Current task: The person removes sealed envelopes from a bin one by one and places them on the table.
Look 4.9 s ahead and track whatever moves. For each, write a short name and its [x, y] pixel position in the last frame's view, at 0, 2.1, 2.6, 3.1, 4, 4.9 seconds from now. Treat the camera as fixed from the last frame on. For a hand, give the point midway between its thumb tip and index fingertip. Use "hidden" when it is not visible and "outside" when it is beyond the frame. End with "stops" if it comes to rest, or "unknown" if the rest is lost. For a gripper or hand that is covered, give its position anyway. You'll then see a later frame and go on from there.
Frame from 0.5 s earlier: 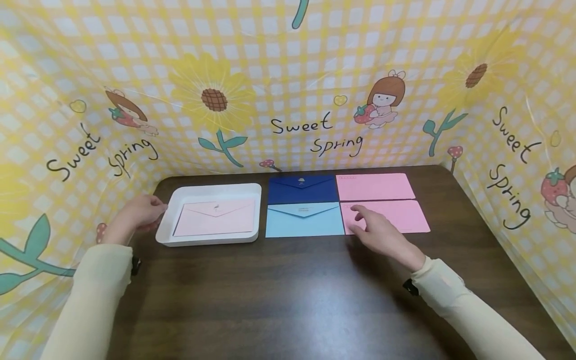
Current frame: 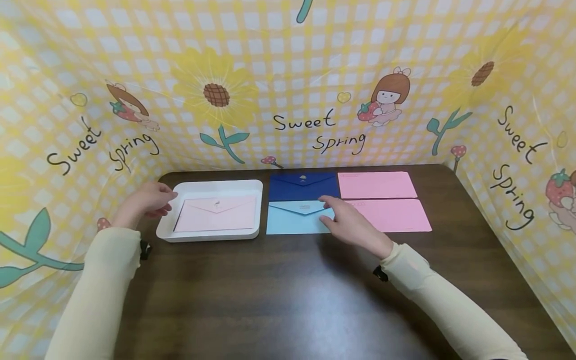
left hand: [167, 197] [178, 207] [175, 210] unknown
right hand: [308, 207] [241, 207] [240, 213] [240, 215] [238, 216] [240, 208]

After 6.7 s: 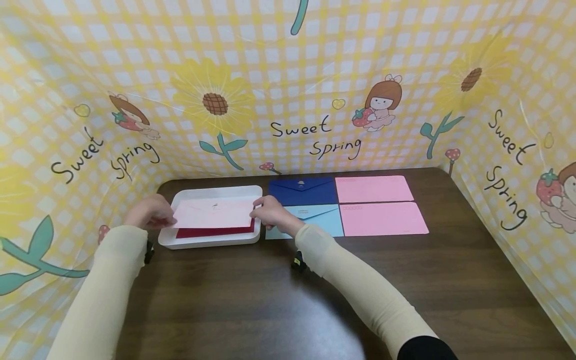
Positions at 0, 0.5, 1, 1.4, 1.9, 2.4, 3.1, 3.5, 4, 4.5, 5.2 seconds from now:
pale pink envelope: [213, 213] [214, 216] [211, 215] [211, 212] [212, 211] [217, 210] [222, 211] [225, 213] [231, 213] [235, 215] [240, 217]
left hand: [165, 221] [167, 222] [165, 222] [163, 220] [165, 218] [171, 219] [177, 220] [178, 219] [183, 218] [188, 218] [194, 218]
right hand: [243, 210] [243, 211] [241, 211] [242, 208] [245, 207] [250, 206] [253, 208] [256, 211] [262, 214] [267, 217] [274, 219]

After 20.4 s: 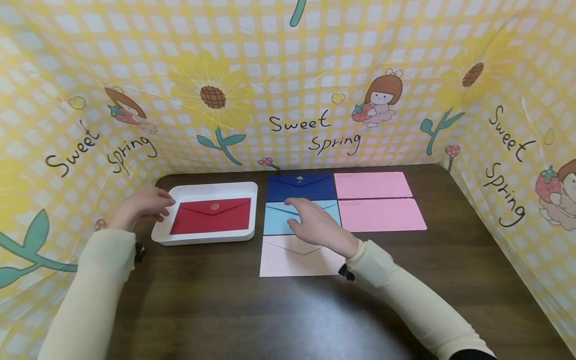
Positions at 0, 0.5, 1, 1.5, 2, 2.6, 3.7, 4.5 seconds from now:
left hand: [166, 202] [169, 204] [172, 204] [172, 204] [172, 206] [175, 211] stops
right hand: [277, 211] [253, 194] [240, 194] [230, 203] [227, 214] [226, 221] [224, 218] [236, 203]

